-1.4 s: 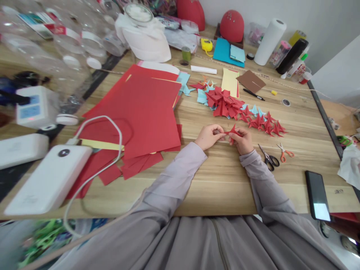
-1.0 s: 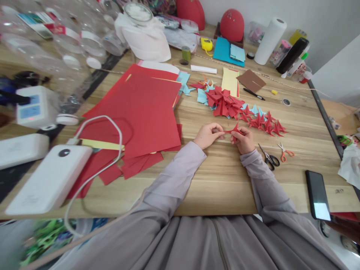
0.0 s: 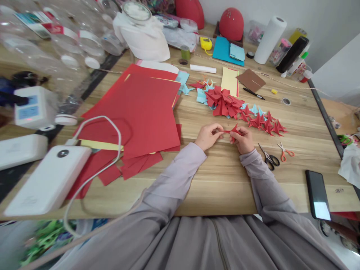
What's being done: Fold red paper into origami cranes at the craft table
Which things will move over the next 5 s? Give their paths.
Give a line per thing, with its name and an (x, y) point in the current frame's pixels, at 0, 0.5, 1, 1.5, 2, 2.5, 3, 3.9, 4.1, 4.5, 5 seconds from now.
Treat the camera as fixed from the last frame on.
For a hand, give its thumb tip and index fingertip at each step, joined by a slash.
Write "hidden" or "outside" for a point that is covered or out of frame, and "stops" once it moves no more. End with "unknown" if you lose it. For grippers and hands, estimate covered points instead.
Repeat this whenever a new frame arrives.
left hand: (224, 133)/(223, 132) (225, 133)/(223, 132) (229, 133)/(226, 131) (226, 130)/(224, 131) (228, 130)/(225, 133) (226, 130)/(227, 132) (228, 132)/(225, 133) (226, 128)/(224, 132) (224, 125)/(223, 131) (224, 124)/(222, 131) (231, 132)/(227, 131)

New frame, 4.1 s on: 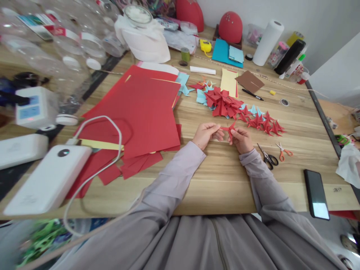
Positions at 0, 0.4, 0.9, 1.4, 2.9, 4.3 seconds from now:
left hand: (223, 125)/(222, 131) (223, 124)/(221, 131) (230, 132)/(227, 130) (229, 133)/(226, 132) (231, 137)/(228, 139) (231, 134)/(225, 137)

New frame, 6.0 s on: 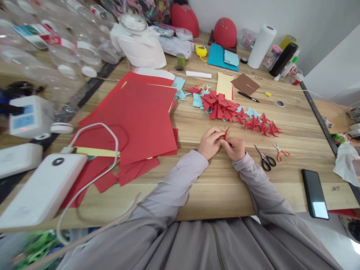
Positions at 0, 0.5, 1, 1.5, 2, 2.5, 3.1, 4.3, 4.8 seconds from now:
left hand: (225, 138)/(227, 135) (222, 132)/(218, 129) (225, 137)/(222, 134) (224, 137)/(222, 134) (225, 137)/(223, 133) (225, 137)/(223, 135) (224, 137)/(223, 133) (225, 138)/(223, 136) (224, 139)/(223, 136)
right hand: (222, 140)/(225, 148) (230, 132)/(231, 130) (224, 137)/(225, 134) (224, 137)/(225, 134) (224, 137)/(225, 134) (223, 138)/(225, 137) (224, 137)/(225, 135) (224, 138)/(226, 136) (225, 139)/(226, 139)

